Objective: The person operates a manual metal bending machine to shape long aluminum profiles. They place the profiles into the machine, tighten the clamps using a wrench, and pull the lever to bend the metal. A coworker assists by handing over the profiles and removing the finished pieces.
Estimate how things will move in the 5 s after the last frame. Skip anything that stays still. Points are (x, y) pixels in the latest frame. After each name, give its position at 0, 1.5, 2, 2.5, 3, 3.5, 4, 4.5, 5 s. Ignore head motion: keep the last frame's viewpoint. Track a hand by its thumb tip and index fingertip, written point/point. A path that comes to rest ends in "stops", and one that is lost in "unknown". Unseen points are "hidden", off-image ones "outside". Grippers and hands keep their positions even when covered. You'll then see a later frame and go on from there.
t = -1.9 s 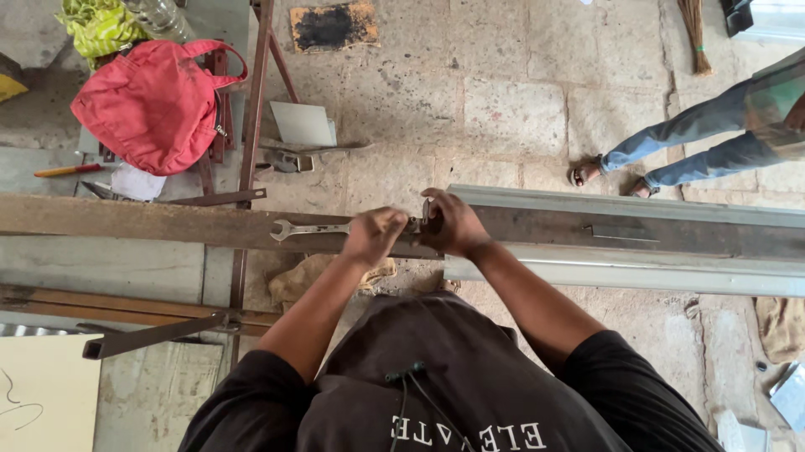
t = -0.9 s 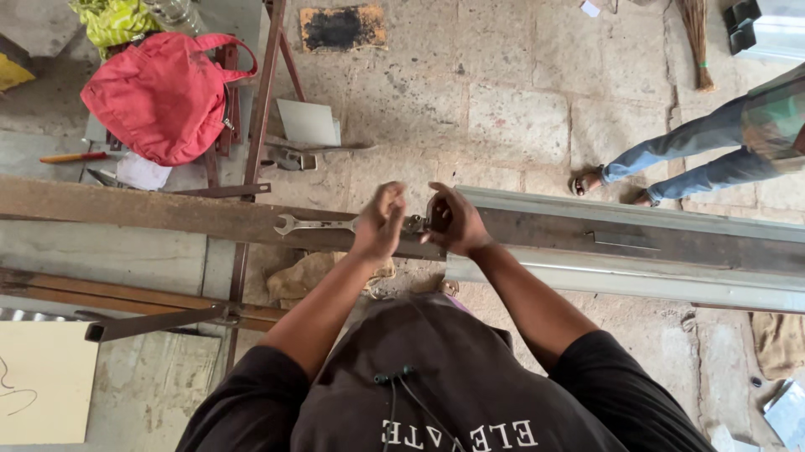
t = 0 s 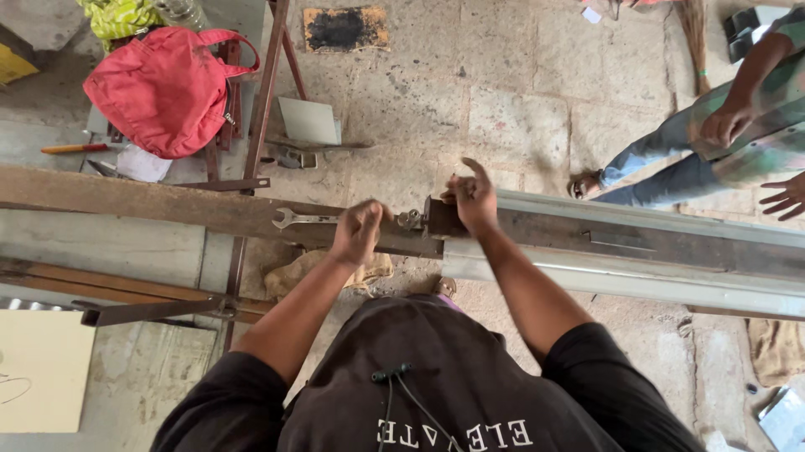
dark steel clamping beam: (616, 239) (616, 239) (610, 256) (608, 251) (592, 248) (580, 244) (570, 242) (555, 237) (543, 232)
left hand: (381, 209)/(391, 214) (477, 261)/(480, 273) (457, 235)/(460, 243) (470, 228)/(481, 238) (472, 227)/(490, 234) (469, 227)/(489, 236) (475, 226)/(494, 233) (470, 225)/(489, 235) (462, 221)/(484, 229)
right hand: (446, 190)/(457, 164) (714, 282)/(697, 287) (746, 256)/(760, 256) (794, 260)/(802, 259) (787, 262)/(799, 260) (785, 261)/(784, 261) (786, 265)/(782, 261) (786, 258)/(783, 256) (780, 255)/(777, 252)

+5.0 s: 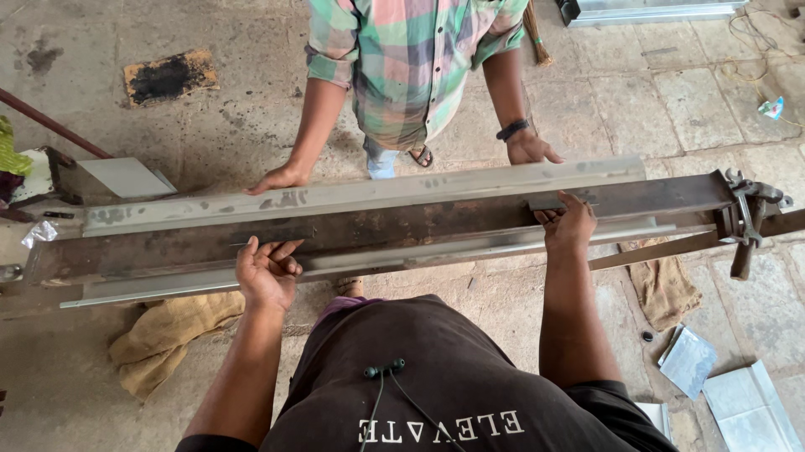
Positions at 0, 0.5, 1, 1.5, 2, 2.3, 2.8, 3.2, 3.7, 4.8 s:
dark steel clamping beam: (390, 226) (377, 232) (320, 248) stops
rusty bending bar with lever handles: hidden hidden outside outside outside outside outside outside outside (11, 352)
left hand: (251, 241)/(285, 242) (279, 254)/(284, 265) (285, 295)/(276, 286) (119, 368)/(125, 364) outside outside outside outside outside (44, 321)/(60, 341)
right hand: (564, 195)/(565, 192) (560, 198)/(562, 205) (527, 211)/(533, 216) (321, 238)/(327, 236) (94, 392)/(90, 369) outside (34, 378)/(41, 364) outside (3, 352)/(65, 349) (313, 295)/(320, 307)

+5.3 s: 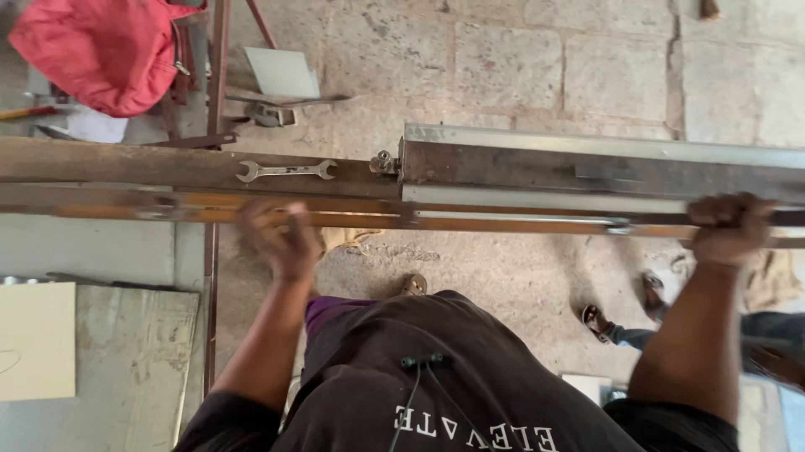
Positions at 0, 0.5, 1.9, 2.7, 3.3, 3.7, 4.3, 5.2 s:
rusty bending bar with lever handles: (409, 216) (530, 233) (579, 208) (580, 205) (586, 204) (588, 203) (584, 210) (593, 179)
metal clamp nut and bolt: (384, 163) (384, 163) (368, 172) (365, 180) (367, 181) (371, 176) (366, 184) (367, 193)
left hand: (290, 201)/(273, 201) (295, 250)/(304, 221) (359, 181)/(364, 161) (360, 162)/(356, 138) (358, 121)/(348, 121) (351, 168)/(370, 164) (359, 145)/(361, 130) (354, 172)/(358, 164)
right hand: (781, 205)/(733, 225) (720, 198)/(749, 193) (497, 199)/(490, 212) (496, 202)/(487, 217) (495, 205)/(487, 216) (497, 204)/(489, 215) (495, 209)/(487, 222) (496, 185)/(490, 199)

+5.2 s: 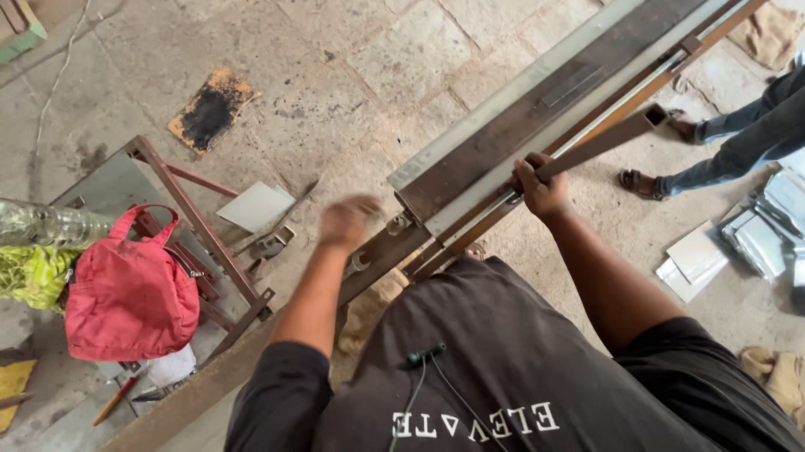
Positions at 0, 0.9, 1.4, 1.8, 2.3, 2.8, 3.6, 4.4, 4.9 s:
rusty bending bar with lever handles: (616, 113) (626, 74) (609, 95) (625, 84) (636, 87) (643, 95) (715, 108) (701, 131) (672, 163)
metal clamp nut and bolt: (398, 225) (421, 224) (412, 228) (413, 219) (413, 212) (412, 202) (395, 238) stops
left hand: (379, 212)/(378, 202) (404, 235)/(398, 217) (400, 240)/(388, 215) (407, 235)/(390, 213) (386, 189)/(361, 181) (395, 194)/(398, 199) (397, 218)/(389, 216) (504, 241)/(492, 188) (525, 231)/(495, 175)
right hand: (520, 163)/(520, 177) (521, 155)/(525, 167) (521, 156)/(520, 165) (527, 150)/(527, 158) (534, 151)/(533, 160) (539, 152)/(537, 160) (561, 168)/(563, 179) (568, 185)/(588, 141) (595, 174)/(619, 132)

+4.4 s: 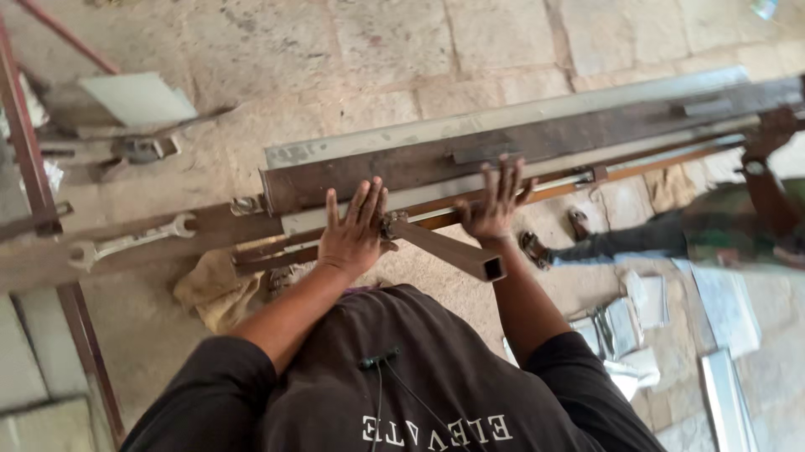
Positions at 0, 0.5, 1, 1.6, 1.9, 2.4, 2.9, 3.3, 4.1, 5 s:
silver open-ended wrench: (132, 241) (132, 241) (132, 241) (132, 241) (140, 271) (130, 249) (204, 250) (214, 251) (166, 170) (200, 263)
rusty bending bar with lever handles: (585, 177) (552, 202) (550, 198) (505, 193) (488, 195) (492, 213) (494, 209) (494, 203) (510, 204) (514, 207)
metal clamp nut and bolt: (247, 205) (247, 205) (247, 205) (247, 205) (247, 205) (247, 205) (247, 205) (220, 224) (273, 193) (270, 220)
left hand: (392, 245)/(385, 190) (409, 240)/(391, 177) (409, 243)/(391, 175) (199, 244)/(192, 238) (179, 246)/(170, 226) (160, 218)/(172, 214) (218, 239)/(223, 232) (232, 243)/(239, 242) (179, 146)/(190, 154) (206, 236)/(216, 234)
right hand: (461, 202)/(489, 162) (486, 197)/(513, 160) (461, 204)/(487, 161) (467, 183)/(495, 152) (480, 182)/(495, 156) (490, 196)/(504, 169) (486, 193)/(502, 166) (482, 189)/(498, 161) (491, 191)/(508, 164) (476, 191)/(494, 162)

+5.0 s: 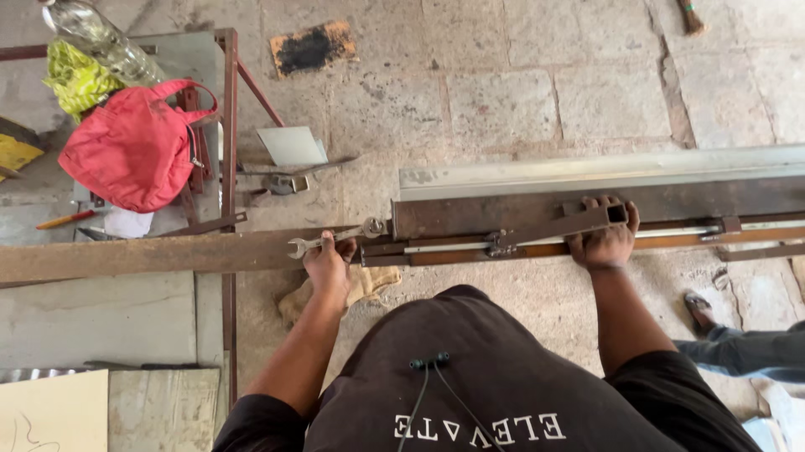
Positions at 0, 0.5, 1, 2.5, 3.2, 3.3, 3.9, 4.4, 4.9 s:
silver open-ended wrench: (336, 237) (390, 183) (329, 228) (335, 251) (330, 241) (328, 235) (338, 206) (286, 225) (286, 222)
rusty bending bar with lever handles: (604, 240) (619, 244) (600, 243) (623, 237) (607, 233) (605, 233) (687, 223) (640, 228) (683, 235)
metal clamp nut and bolt: (375, 226) (381, 219) (373, 216) (373, 233) (370, 224) (367, 223) (367, 228) (392, 209) (392, 209)
left hand: (326, 228)/(331, 229) (399, 171)/(390, 178) (318, 224)/(326, 230) (321, 250)/(329, 249) (317, 239)/(333, 243) (314, 230)/(325, 236) (339, 189)/(342, 196) (280, 219)/(284, 222) (354, 206)/(342, 216)
right hand: (568, 221)/(587, 198) (578, 224)/(595, 200) (569, 226)/(588, 202) (575, 223)/(589, 197) (576, 216)/(591, 191) (571, 217)/(586, 191) (565, 221)/(582, 192) (594, 207)/(613, 183) (592, 219)/(606, 193)

